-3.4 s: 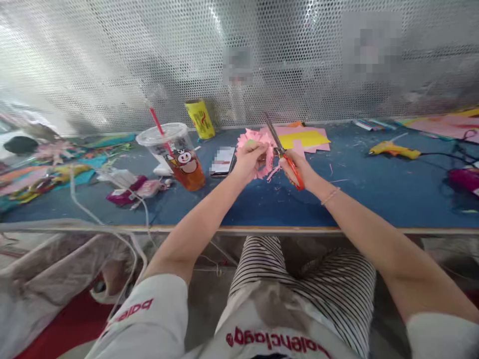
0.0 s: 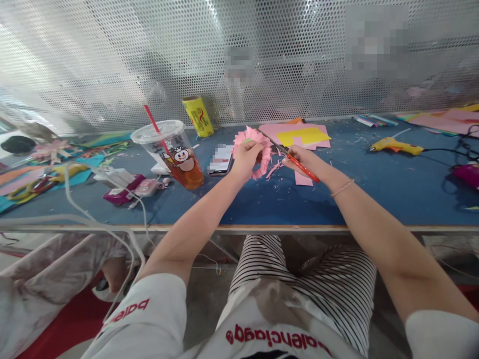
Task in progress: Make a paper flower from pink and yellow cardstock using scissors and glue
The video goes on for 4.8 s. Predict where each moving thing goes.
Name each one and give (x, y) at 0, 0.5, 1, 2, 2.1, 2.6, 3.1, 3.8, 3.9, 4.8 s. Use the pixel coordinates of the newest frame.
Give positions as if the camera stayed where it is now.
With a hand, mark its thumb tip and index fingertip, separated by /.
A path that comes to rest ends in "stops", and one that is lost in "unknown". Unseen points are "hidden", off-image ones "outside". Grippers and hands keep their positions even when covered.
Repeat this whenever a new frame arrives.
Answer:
pink paper flower ring: (252, 152) (252, 152) (251, 151) (262, 161) (263, 160) (264, 156) (254, 148) (253, 147) (254, 146) (255, 162)
scissors with red and yellow handles: hidden (284, 153) (287, 149) (293, 141) (292, 142) (294, 142) (291, 145) (287, 150) (287, 148) (280, 160)
left hand: (267, 141)/(260, 153) (266, 141)/(260, 152) (267, 141)/(261, 151) (276, 170)/(275, 172) (278, 171)/(275, 171) (280, 155)/(275, 162) (269, 144)/(264, 152) (270, 144)/(268, 145) (268, 142)/(265, 144) (254, 153)/(250, 160)

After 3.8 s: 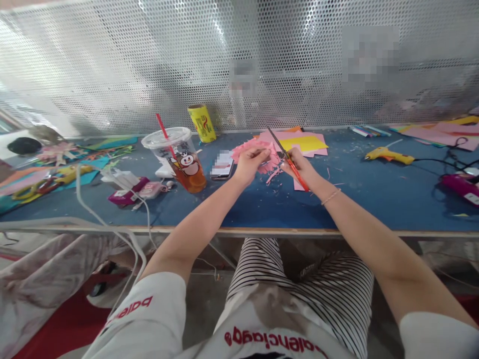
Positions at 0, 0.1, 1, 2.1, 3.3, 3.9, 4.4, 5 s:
pink paper flower ring: (254, 154) (256, 153) (256, 167) (249, 155) (250, 155) (250, 155) (251, 156) (257, 156)
scissors with red and yellow handles: (287, 157) (286, 155) (280, 166) (285, 158) (284, 157) (283, 156) (285, 155) (279, 156)
left hand: (271, 151)/(268, 152) (269, 149)/(266, 151) (255, 159)/(251, 165) (264, 148)/(259, 154) (266, 150)/(261, 158) (267, 149)/(259, 157) (263, 146)/(258, 151) (265, 145)/(264, 150)

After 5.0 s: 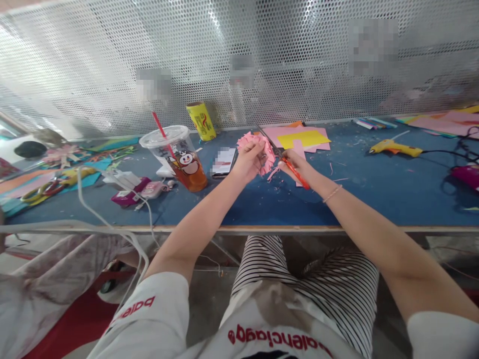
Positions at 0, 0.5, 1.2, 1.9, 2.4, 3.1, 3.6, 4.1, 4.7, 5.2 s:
scissors with red and yellow handles: (279, 153) (280, 155) (289, 147) (280, 155) (281, 156) (280, 154) (306, 135) (301, 137) (295, 138) (293, 140)
left hand: (265, 141)/(264, 146) (266, 141)/(264, 146) (265, 141)/(262, 147) (268, 150)/(261, 158) (268, 152)/(259, 159) (267, 150)/(260, 157) (264, 151)/(261, 154) (264, 157)/(267, 158) (274, 166)/(281, 161) (282, 165)/(275, 162)
right hand: (276, 166)/(284, 163) (273, 168)/(285, 162) (285, 153)/(291, 158) (279, 168)/(288, 165) (281, 169)/(289, 167) (279, 168)/(287, 165) (305, 136)/(297, 153) unknown

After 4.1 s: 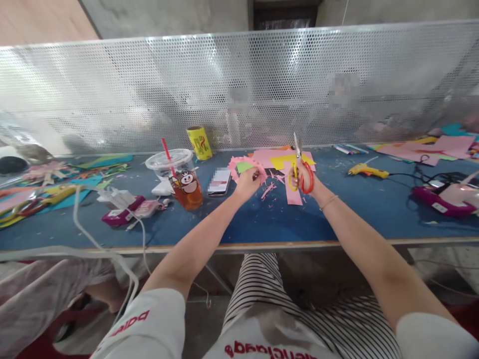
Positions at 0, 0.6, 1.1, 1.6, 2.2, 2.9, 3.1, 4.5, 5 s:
pink paper flower ring: (247, 172) (260, 173) (257, 176) (240, 173) (242, 172) (242, 172) stops
scissors with red and yellow handles: (291, 161) (286, 162) (284, 163) (273, 174) (271, 177) (271, 178) (271, 177) hidden (270, 177)
left hand: (260, 177)/(262, 178) (268, 185)/(274, 180) (276, 184)/(269, 182) (257, 167)/(250, 167) stops

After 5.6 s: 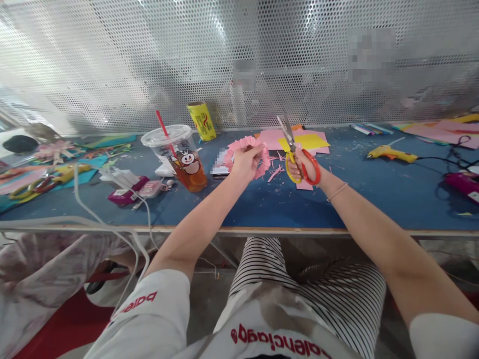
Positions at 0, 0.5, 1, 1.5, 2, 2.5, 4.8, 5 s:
pink paper flower ring: (248, 156) (251, 157) (254, 156) (252, 157) (247, 156) (227, 145) (265, 156) (264, 155)
scissors with red and yellow handles: (293, 147) (287, 156) (286, 157) (284, 159) (284, 159) (296, 148) stops
left hand: (264, 146)/(260, 145) (270, 146)/(267, 147) (270, 149)/(267, 149) (274, 149)/(269, 146) (267, 145)/(262, 141) (247, 134)/(244, 133) (282, 158)/(277, 162) (281, 156)/(277, 159)
right hand: (295, 144)/(292, 162) (298, 151)/(290, 173) (299, 153)/(291, 177) (293, 157)/(286, 179) (294, 157)/(286, 179) (305, 148)/(299, 167) (281, 160)/(290, 152) (279, 161)/(290, 152)

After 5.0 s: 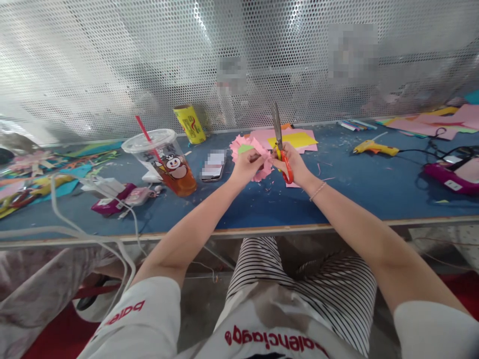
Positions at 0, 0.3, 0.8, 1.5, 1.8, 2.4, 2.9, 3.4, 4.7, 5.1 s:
pink paper flower ring: (251, 157) (245, 155) (245, 154) (244, 155) (245, 155) (242, 154) (243, 155) (243, 156) (247, 158) (249, 159)
scissors with red and yellow handles: (281, 147) (277, 152) (270, 157) (269, 158) (270, 158) (272, 155) (272, 158) (272, 159) (281, 147) (278, 149)
left hand: (268, 156)/(264, 160) (258, 147)/(253, 154) (255, 143)/(249, 154) (257, 145)/(245, 155) (257, 145)/(245, 156) (257, 146)/(248, 154) (258, 148)/(250, 156) (259, 148)/(251, 156) (264, 153)/(254, 157) (268, 157)/(256, 161)
right hand: (266, 162)/(276, 152) (266, 163)/(277, 158) (265, 171)/(272, 165) (265, 169)/(272, 166) (268, 170)/(275, 169) (269, 168)/(277, 164) (268, 171)/(272, 167) (267, 170)/(271, 168) (272, 156)/(280, 157) (266, 164)/(275, 155)

